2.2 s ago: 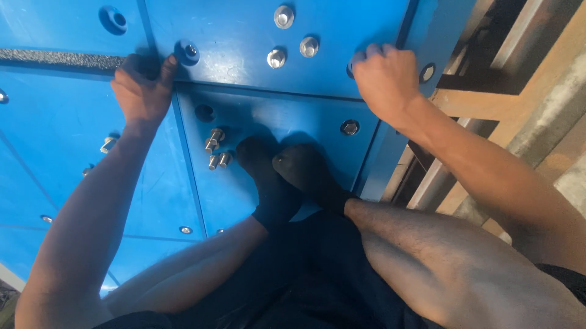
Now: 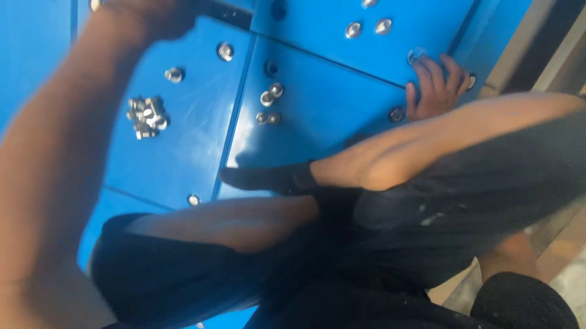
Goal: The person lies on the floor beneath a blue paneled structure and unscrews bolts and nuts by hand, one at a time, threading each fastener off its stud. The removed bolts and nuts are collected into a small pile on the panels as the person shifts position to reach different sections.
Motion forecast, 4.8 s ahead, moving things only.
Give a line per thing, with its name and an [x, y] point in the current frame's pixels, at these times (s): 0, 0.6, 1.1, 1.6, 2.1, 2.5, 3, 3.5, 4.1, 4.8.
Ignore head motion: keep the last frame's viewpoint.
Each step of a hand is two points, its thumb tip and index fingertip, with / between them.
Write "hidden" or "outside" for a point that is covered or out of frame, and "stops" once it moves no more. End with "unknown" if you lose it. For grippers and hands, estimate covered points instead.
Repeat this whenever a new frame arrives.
left hand: [222, 30]/[199, 15] [262, 25]/[241, 14] [267, 25]/[247, 31] [275, 24]/[255, 27] [279, 19]/[258, 28] [272, 25]/[257, 28] [272, 26]/[257, 31] [270, 24]/[257, 30] [271, 22]/[257, 27] [275, 22]/[259, 25]
right hand: [409, 88]/[417, 67] [416, 84]/[421, 65] [421, 80]/[419, 66] [427, 85]/[423, 74] [425, 83]/[421, 76] [447, 72]/[449, 63] [432, 73]/[439, 61] [431, 72]/[437, 62] [428, 72]/[436, 61] [423, 83]/[427, 75]

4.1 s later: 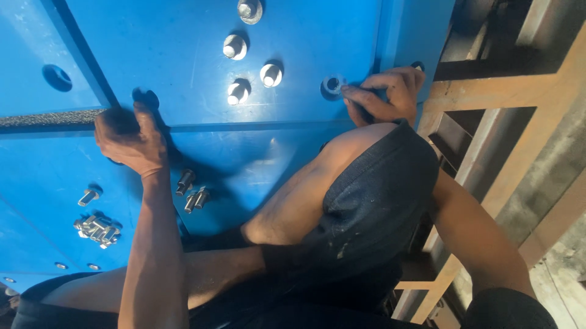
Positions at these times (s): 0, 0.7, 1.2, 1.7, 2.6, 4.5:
silver bolt with washer: [270, 75] [270, 75] [270, 75] [270, 75] [336, 89] [349, 76]
blue plastic panel: [233, 55] [217, 70] [214, 76] [223, 81] [215, 100] [233, 95]
left hand: [141, 106]/[129, 118] [143, 107]/[128, 117] [142, 106]/[126, 118] [141, 109]/[121, 121] [141, 108]/[123, 118] [145, 109]/[117, 105]
right hand: [339, 101]/[340, 91] [343, 108]/[343, 100] [339, 109]/[341, 101] [297, 104]/[290, 82] [335, 111]/[309, 98] [339, 97]/[355, 87]

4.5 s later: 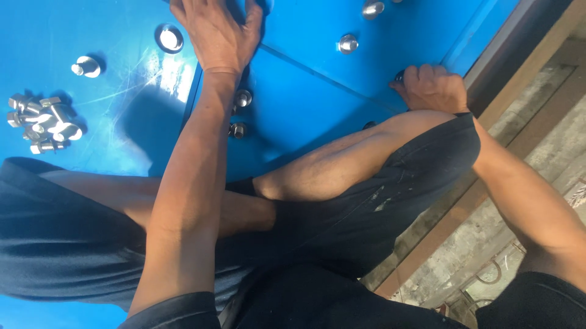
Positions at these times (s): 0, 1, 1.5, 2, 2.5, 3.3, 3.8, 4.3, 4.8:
silver bolt with washer: [243, 98] [243, 98] [243, 98] [243, 98] [243, 98] [243, 98] [278, 59] [292, 14] [260, 3]
blue plastic panel: [366, 37] [362, 8] outside outside [371, 2] outside stops
left hand: [250, 5]/outside outside outside outside outside/[221, 3] [247, 21]/outside [242, 14]/outside [243, 8]/outside [240, 2]/[218, 3]
right hand: [394, 89]/[417, 84] [398, 90]/[411, 79] [397, 94]/[415, 81] [404, 85]/[410, 79] [406, 92]/[413, 87] [251, 114]/[240, 87] [256, 70]/[261, 61] [280, 25]/[280, 6] [259, 3]/outside

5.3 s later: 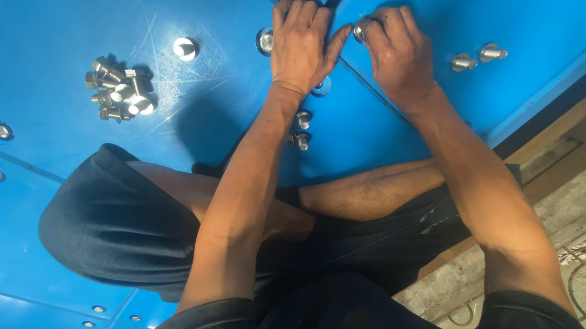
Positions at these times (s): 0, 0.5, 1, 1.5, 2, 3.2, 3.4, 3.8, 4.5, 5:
silver bolt with washer: [362, 32] [361, 30] [356, 32] [360, 31] [355, 31] [357, 32] [358, 32] [360, 27] [371, 22] [371, 22]
left hand: [351, 25]/[328, 16] [348, 25]/[327, 19] [343, 26]/[325, 19] [338, 22]/[326, 23] [338, 22]/[330, 17] [337, 21]/[327, 19] [336, 21]/[327, 19] [340, 21]/[333, 11] [336, 18]/[329, 15] [330, 24]/outside
right hand: [367, 34]/[366, 28] [363, 31]/[366, 33] [353, 37]/[371, 35] [359, 46]/[377, 36] [353, 35]/[373, 20] [364, 34]/[369, 20] [369, 33]/[373, 19] [380, 32]/[384, 22] [288, 169]/[298, 117] [309, 161]/[298, 144]

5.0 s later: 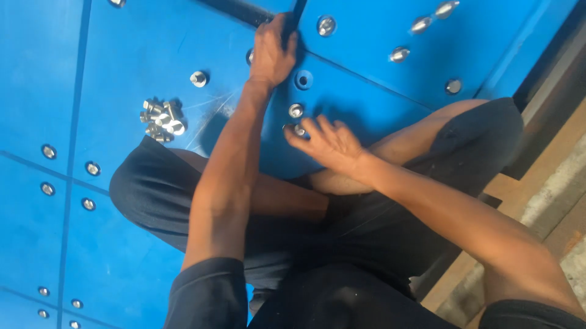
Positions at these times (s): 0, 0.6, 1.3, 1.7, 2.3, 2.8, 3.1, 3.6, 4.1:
pair of silver bolts: [297, 131] [329, 87] [367, 28] [380, 19] stops
left hand: [293, 34]/[289, 18] [88, 139]/[75, 121] [235, 227]/[221, 217] [211, 229]/[189, 226] [245, 218]/[228, 206] [385, 126]/[387, 131] [374, 114]/[377, 117] [273, 241]/[273, 236] [225, 129]/[215, 116]
right hand: [304, 143]/[288, 127] [336, 96]/[334, 89] [384, 54]/[390, 27] [387, 122]/[389, 101] [330, 171]/[353, 111] [428, 139]/[441, 105] [419, 132]/[427, 108] outside outside

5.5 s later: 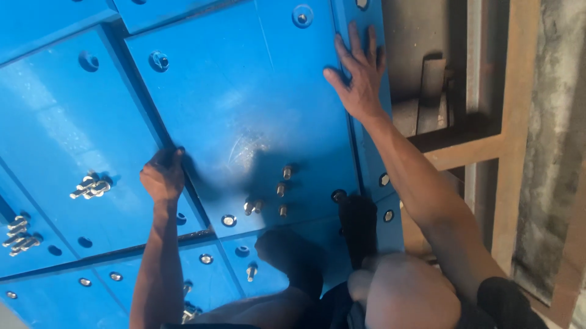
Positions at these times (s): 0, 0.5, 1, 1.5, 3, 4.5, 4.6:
thin blue plastic scrap: hidden hidden hidden hidden hidden [240, 20] [352, 20]
left hand: [180, 152]/[172, 153] [175, 148]/[169, 151] [154, 83]/[133, 81] [163, 66]/[129, 37] [156, 65]/[121, 37] [251, 48]/[249, 38] [350, 87]/[350, 41]
right hand: [324, 74]/[335, 42] [322, 75]/[332, 42] [315, 48]/[334, 13] [323, 49]/[338, 11] [316, 54]/[331, 15] [324, 46]/[339, 15] [325, 45]/[339, 14]

